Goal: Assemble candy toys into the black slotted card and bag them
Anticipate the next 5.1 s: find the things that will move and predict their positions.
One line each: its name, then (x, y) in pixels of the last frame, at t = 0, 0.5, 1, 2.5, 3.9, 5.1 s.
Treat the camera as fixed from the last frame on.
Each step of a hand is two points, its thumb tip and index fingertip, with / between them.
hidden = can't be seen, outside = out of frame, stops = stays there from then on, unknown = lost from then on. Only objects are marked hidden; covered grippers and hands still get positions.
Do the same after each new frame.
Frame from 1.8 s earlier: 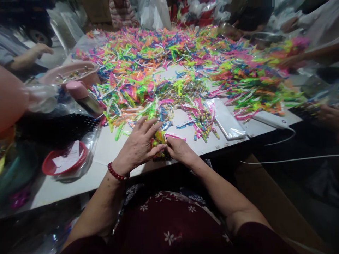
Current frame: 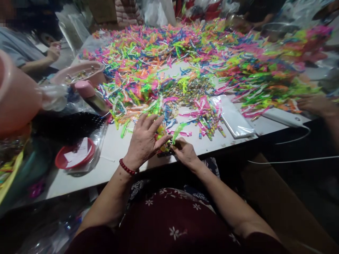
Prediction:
green candy toy: (177, 134) (168, 135) hidden hidden hidden hidden
left hand: (171, 137)/(166, 118) (171, 138)/(166, 117) (164, 131)/(165, 116) (167, 135)/(164, 116) (167, 137)/(162, 118) (167, 138)/(164, 119)
right hand: (172, 146)/(173, 146) (172, 146)/(169, 144) (202, 118)/(198, 115) (172, 150)/(170, 147) unknown

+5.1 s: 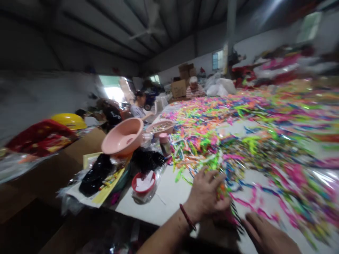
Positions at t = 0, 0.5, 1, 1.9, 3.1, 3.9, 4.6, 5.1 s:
black slotted card with candy toys: (229, 212) (232, 208) (232, 207) (238, 210) (235, 208) stops
pink candy toy: hidden hidden (240, 179) (231, 192) hidden hidden hidden hidden
pink candy toy: hidden hidden hidden hidden hidden (293, 183) (246, 193) (232, 200)
left hand: (232, 201)/(227, 176) (231, 198)/(227, 174) (235, 194)/(230, 171) (239, 194)/(232, 171) (242, 194)/(234, 172) stops
right hand: (246, 221)/(245, 225) (257, 216)/(255, 211) (235, 193)/(236, 196) (242, 197)/(238, 193) (240, 199)/(240, 199) (277, 193)/(286, 189) (239, 204)/(242, 206) (235, 205)/(229, 197)

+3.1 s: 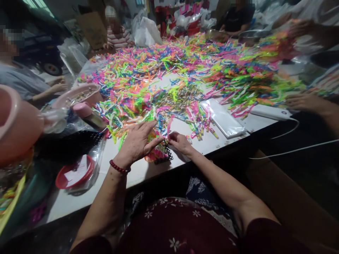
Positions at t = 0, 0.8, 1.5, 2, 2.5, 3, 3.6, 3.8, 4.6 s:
pink candy toy: hidden (193, 116) (171, 134) (163, 143) hidden hidden hidden hidden hidden
blue candy toy: hidden (178, 116) (178, 116) (178, 116) (174, 125) (170, 135) (162, 144) hidden hidden
left hand: (163, 138)/(158, 123) (161, 139)/(159, 123) (161, 139)/(159, 124) (162, 139)/(159, 123) (160, 140)/(161, 126) stops
right hand: (168, 140)/(168, 140) (186, 125)/(190, 121) (167, 144)/(169, 144) (166, 146)/(161, 142) unknown

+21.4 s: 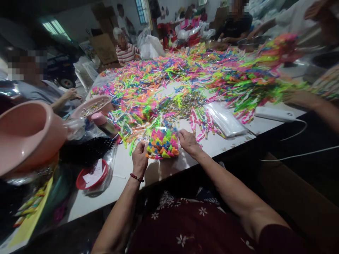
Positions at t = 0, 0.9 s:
black slotted card with candy toys: (162, 144) (155, 145)
clear plastic bag: (162, 140) (155, 139)
left hand: (151, 146)/(148, 148) (141, 136)/(139, 141)
right hand: (178, 133)/(177, 137) (167, 127)/(167, 130)

